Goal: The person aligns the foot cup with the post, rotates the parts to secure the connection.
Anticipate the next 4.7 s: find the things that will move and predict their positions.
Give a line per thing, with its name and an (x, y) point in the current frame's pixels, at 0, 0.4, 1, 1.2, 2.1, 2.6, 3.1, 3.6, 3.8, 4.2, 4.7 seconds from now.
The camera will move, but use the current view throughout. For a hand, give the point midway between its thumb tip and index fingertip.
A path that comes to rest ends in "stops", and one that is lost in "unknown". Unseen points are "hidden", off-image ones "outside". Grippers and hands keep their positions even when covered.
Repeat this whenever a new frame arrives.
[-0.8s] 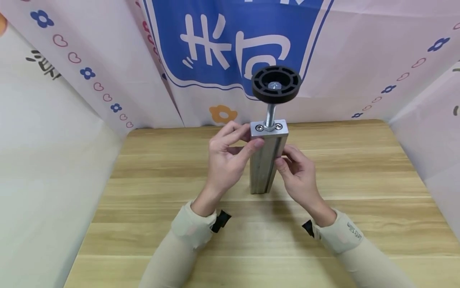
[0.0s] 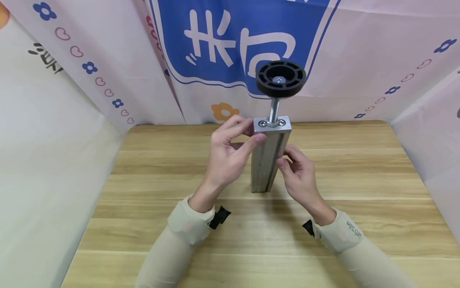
aluminum post with black foot cup: (270, 144) (268, 144) (263, 145) (261, 145) (250, 150) (244, 156) (242, 161) (240, 167) (239, 169) (238, 172) (238, 173)
left hand: (257, 130) (253, 129) (244, 129) (240, 130) (227, 138) (219, 146) (214, 149) (210, 159) (209, 162) (207, 167) (207, 171)
right hand: (268, 153) (268, 151) (267, 151) (267, 151) (261, 154) (254, 159) (250, 159) (246, 162) (245, 163) (242, 165) (241, 168)

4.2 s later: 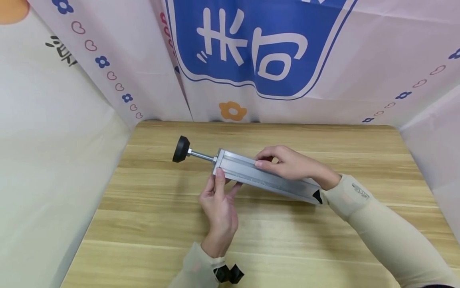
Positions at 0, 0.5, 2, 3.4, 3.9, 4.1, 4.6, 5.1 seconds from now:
left hand: (215, 164) (214, 168) (215, 176) (216, 179) (218, 180) (220, 180) stops

